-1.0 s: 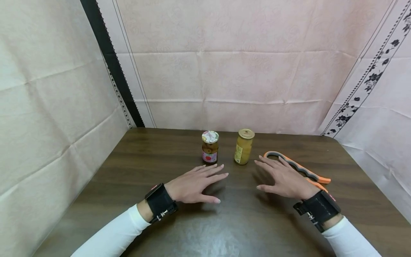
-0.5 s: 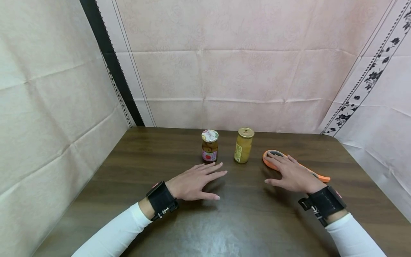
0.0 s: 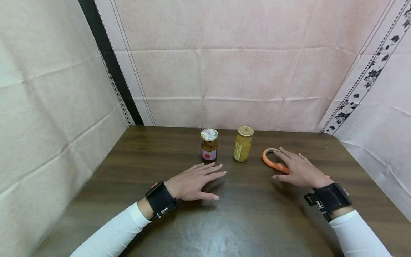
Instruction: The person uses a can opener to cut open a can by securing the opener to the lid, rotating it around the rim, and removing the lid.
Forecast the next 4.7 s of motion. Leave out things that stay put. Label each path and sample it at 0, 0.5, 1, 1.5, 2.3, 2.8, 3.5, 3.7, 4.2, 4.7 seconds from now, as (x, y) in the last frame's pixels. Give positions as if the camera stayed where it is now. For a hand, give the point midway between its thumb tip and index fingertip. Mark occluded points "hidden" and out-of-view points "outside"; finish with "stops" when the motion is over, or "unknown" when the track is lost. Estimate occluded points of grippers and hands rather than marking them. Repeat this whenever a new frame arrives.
orange and grey jar opener: (291, 166) (291, 166) (291, 166) (291, 166) (294, 166) (294, 164) (292, 159) (292, 157) (289, 154) (289, 152)
right hand: (271, 164) (279, 162) (284, 164) (287, 165) (292, 169) (296, 170) (295, 163) (295, 159) (293, 157) (293, 155)

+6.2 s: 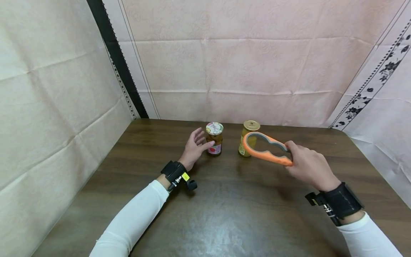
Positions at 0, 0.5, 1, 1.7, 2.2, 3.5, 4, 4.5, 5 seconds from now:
orange and grey jar opener: (281, 153) (278, 155) (276, 156) (274, 156) (275, 156) (273, 156) (273, 156) (271, 157) (270, 159)
brown jar with floral lid and pink label: (215, 139) (215, 139) (214, 139) (214, 140) (213, 143) (216, 156) (217, 161) (218, 165) (222, 169)
left hand: (205, 134) (210, 134) (216, 137) (217, 141) (216, 145) (219, 160) (220, 165) (222, 169) (226, 174)
right hand: (286, 156) (283, 159) (280, 160) (278, 161) (278, 160) (276, 162) (275, 162) stops

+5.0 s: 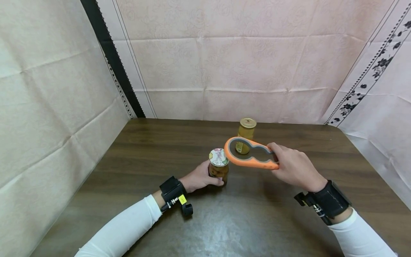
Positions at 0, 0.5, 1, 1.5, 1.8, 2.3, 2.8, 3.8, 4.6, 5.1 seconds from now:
orange and grey jar opener: (266, 156) (261, 157) (254, 161) (250, 164) (247, 166) (243, 168) (241, 167) stops
brown jar with floral lid and pink label: (219, 167) (223, 172) (227, 175) (230, 179) stops
left hand: (223, 172) (227, 178) (231, 182) (236, 187) (239, 183) (238, 178) (238, 179) (238, 181) stops
right hand: (268, 160) (263, 161) (255, 163) (251, 165) (249, 166) (245, 165) (240, 161) stops

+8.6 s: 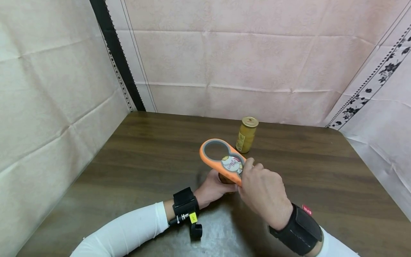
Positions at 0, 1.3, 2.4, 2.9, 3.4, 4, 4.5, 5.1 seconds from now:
right hand: (245, 179) (249, 178) (251, 175) (250, 175) stops

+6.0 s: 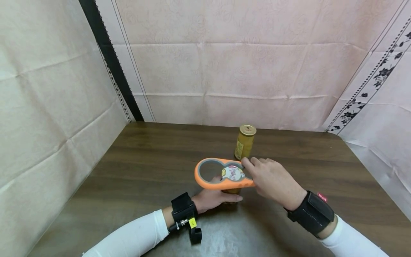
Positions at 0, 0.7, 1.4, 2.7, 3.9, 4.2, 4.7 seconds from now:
right hand: (252, 173) (250, 171) (246, 170) (244, 166) (240, 162) stops

